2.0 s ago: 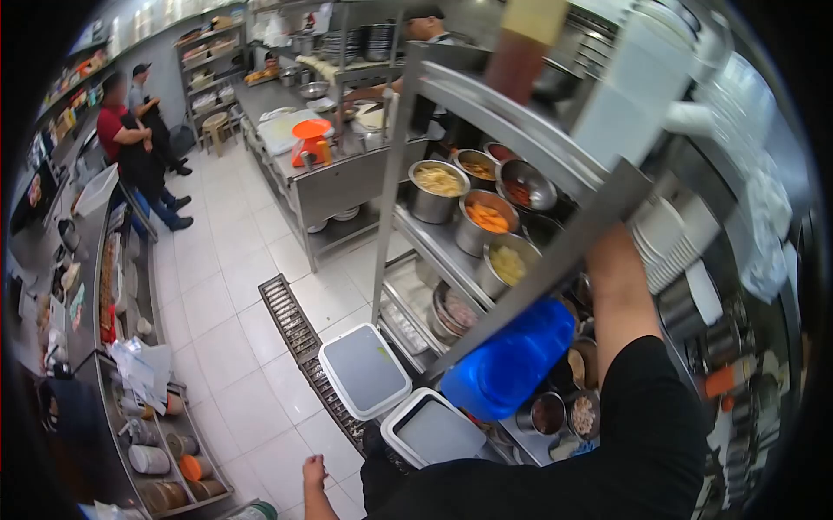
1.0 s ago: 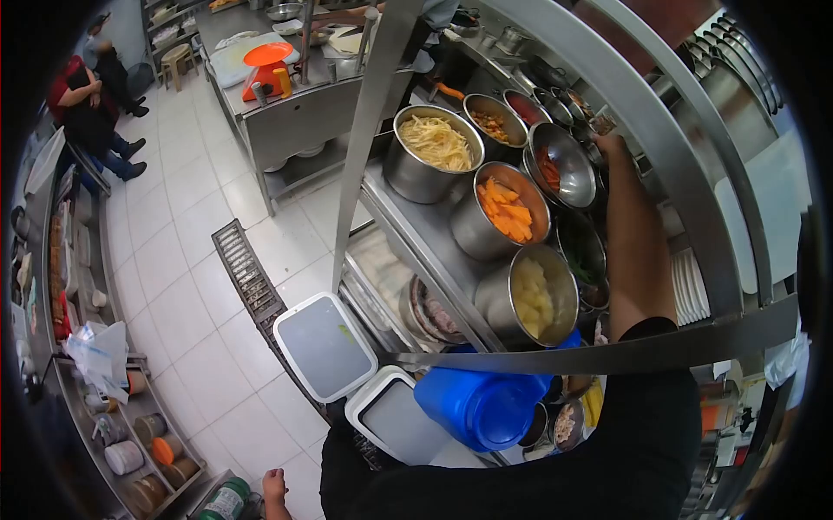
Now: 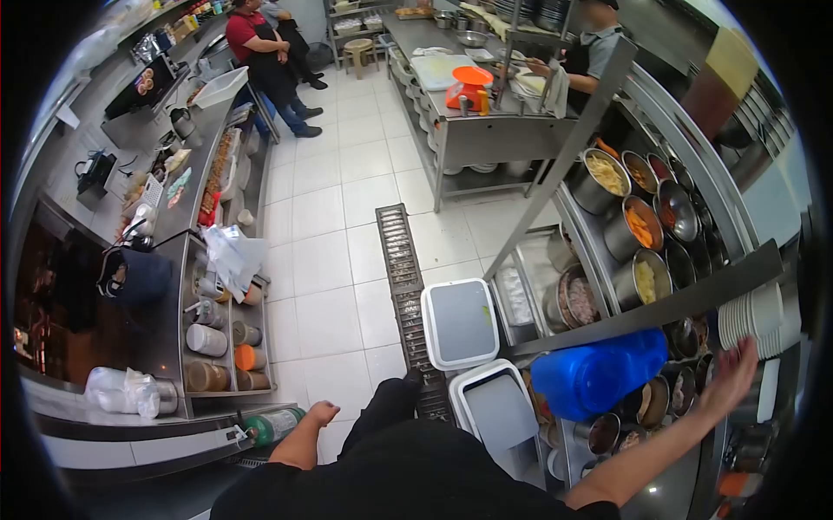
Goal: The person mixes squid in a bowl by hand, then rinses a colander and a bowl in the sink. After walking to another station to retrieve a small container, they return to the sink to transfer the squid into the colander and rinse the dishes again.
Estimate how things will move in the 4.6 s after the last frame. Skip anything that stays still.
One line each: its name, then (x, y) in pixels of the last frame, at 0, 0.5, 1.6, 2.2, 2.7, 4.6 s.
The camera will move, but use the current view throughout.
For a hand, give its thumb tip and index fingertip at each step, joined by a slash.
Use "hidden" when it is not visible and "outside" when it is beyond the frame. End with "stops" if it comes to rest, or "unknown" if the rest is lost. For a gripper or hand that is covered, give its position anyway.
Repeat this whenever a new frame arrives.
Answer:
left hand: (339, 407)/(333, 410) (301, 312)/(301, 319) (378, 151)/(377, 156) (568, 92)/(573, 101) (681, 98)/(687, 101) (715, 88)/(721, 95)
right hand: (752, 349)/(750, 335) (484, 212)/(492, 185) (553, 81)/(567, 76) (673, 34)/(680, 39) (700, 70)/(711, 77) (649, 54)/(650, 47)

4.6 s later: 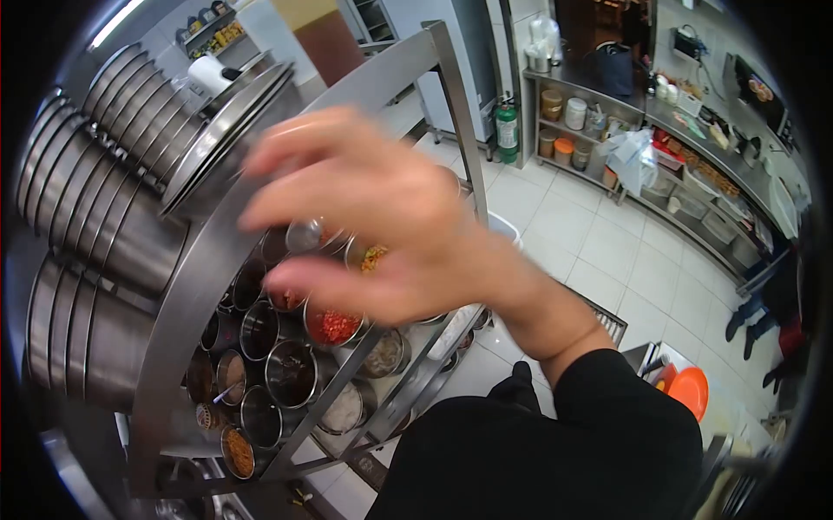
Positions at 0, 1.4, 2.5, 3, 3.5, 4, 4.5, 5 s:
deep stainless steel container: hidden (531, 136) (457, 115) (412, 95) (380, 144) (387, 152) (334, 135) (310, 130)
left hand: outside (532, 149)/(516, 142) (458, 116)/(450, 122) (418, 96)/(407, 103) (391, 136)/(386, 150) (385, 146)/(393, 158) (337, 128)/(342, 134) (315, 117)/(314, 123)
right hand: (358, 218)/(357, 170) (641, 301)/(641, 305) (568, 138)/(575, 145) (529, 140)/(536, 146) (427, 105)/(430, 106) (357, 125)/(358, 126) (315, 140)/(310, 147) (316, 126)/(315, 131)

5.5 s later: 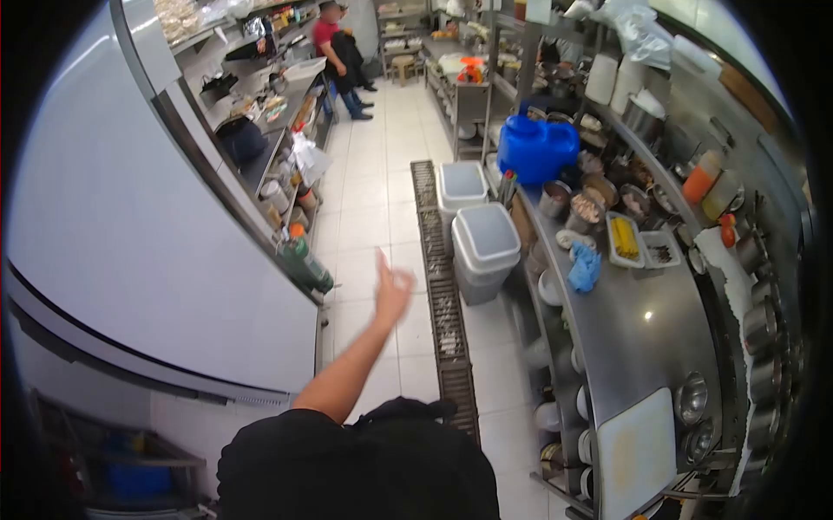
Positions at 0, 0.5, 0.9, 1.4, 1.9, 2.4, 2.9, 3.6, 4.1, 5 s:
deep stainless steel container: (513, 456) (507, 483) (499, 500) outside outside hidden hidden outside stops
left hand: (412, 282)/(381, 254) (414, 324)/(409, 292) (333, 421)/(325, 416) (345, 389)/(348, 385) (312, 441)/(317, 434) outside outside outside unknown
right hand: (483, 488)/(481, 498) (496, 488)/(492, 495) (479, 504)/(488, 505) outside outside unknown

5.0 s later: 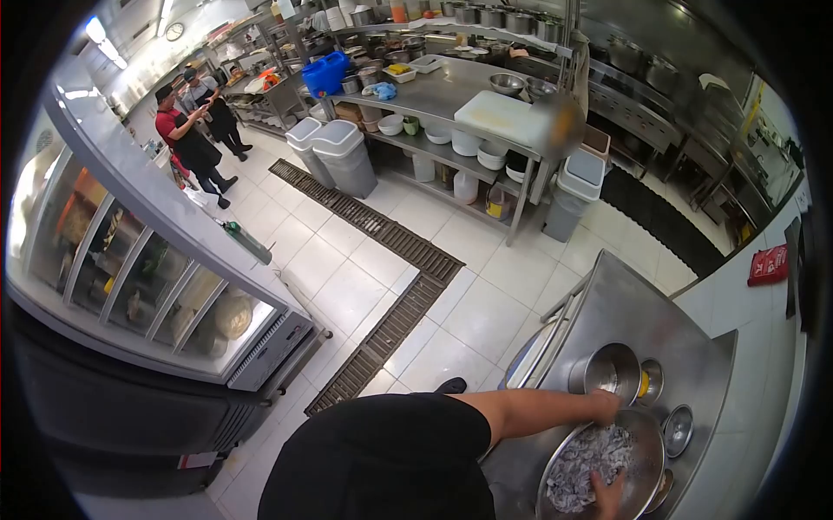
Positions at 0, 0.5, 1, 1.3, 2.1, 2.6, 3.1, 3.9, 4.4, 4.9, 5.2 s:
pile of raw squid pieces: (588, 465) (594, 462) (607, 455) (620, 431) (601, 468) (601, 456) (619, 422) (596, 464) (603, 450) (628, 393) (624, 379)
left hand: (608, 422)/(619, 404) (613, 463)/(600, 432) (629, 438)/(628, 438) (648, 380)/(658, 390) (623, 447)/(620, 422) (620, 452)/(612, 447) (647, 361)/(657, 376) (619, 448)/(606, 433) (624, 437)/(618, 428) (652, 354)/(654, 371) (644, 413)/(642, 413)
right hand: (594, 481)/(612, 470) (605, 464)/(621, 459) (627, 448)/(630, 439) (643, 395)/(642, 387) (618, 466)/(624, 472) (606, 455)/(611, 452) (641, 370)/(637, 372) (621, 459)/(630, 465) (614, 443)/(619, 430) (648, 368)/(645, 371) (640, 434)/(637, 437)

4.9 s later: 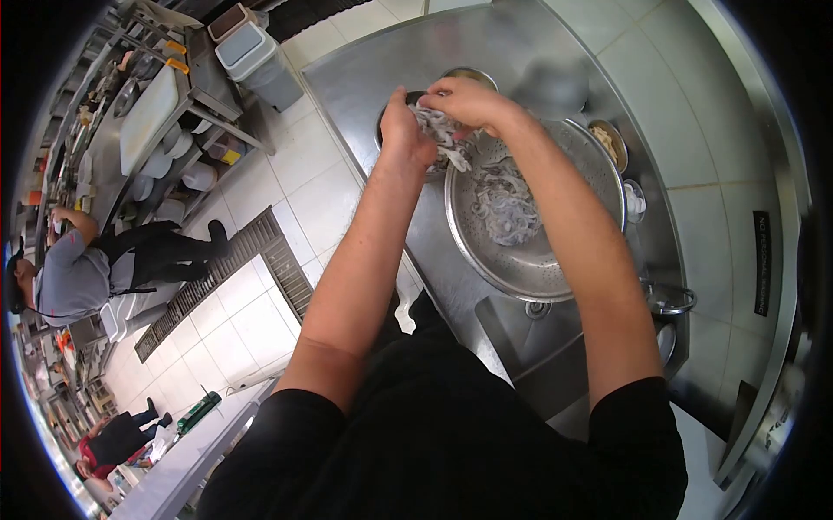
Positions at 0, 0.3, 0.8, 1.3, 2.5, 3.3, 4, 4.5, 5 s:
pile of raw squid pieces: (442, 136) (421, 133) stops
left hand: (408, 85)/(439, 90) (478, 133)/(484, 130) (515, 189)/(486, 186) (463, 109)/(475, 111) (452, 145)/(454, 132) (411, 153)/(416, 140) (434, 176)/(434, 175) (466, 217)/(465, 203) (467, 227)/(466, 223)
right hand: (423, 99)/(431, 101) (511, 145)/(516, 147) (495, 209)/(497, 187) (456, 133)/(451, 120) (461, 156)/(472, 134) (470, 178)/(476, 174) (510, 183)/(510, 188) (449, 114)/(444, 115) (496, 175)/(496, 178)

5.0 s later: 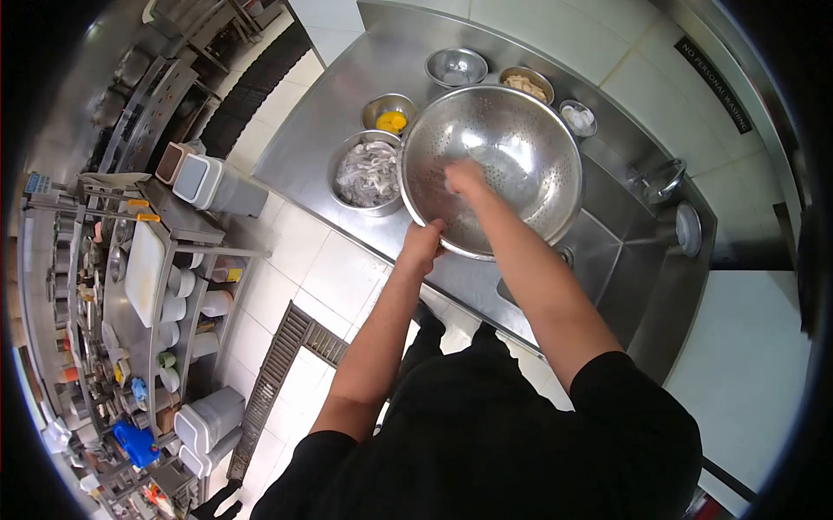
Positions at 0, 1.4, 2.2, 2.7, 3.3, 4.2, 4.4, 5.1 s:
large steel colander: (491, 172) (558, 202) (575, 261) (595, 253) (595, 253) (597, 254) (611, 251) (612, 244)
large steel mixing bowl: hidden (581, 212) (581, 263) hidden hidden (617, 261) stops
left hand: (443, 225)/(443, 223) (483, 240)/(481, 233) (537, 272)/(531, 271) (590, 229)/(578, 212) (618, 194)/(621, 199) (576, 213)/(571, 200) (592, 208)/(593, 200) (602, 207)/(599, 197)
right hand: (447, 170)/(450, 172) (609, 238)/(597, 229) (602, 297)/(601, 294) (632, 203)/(654, 193) (625, 198)/(620, 192) (619, 197)/(617, 195) (610, 204)/(608, 190) (608, 200)/(606, 191)

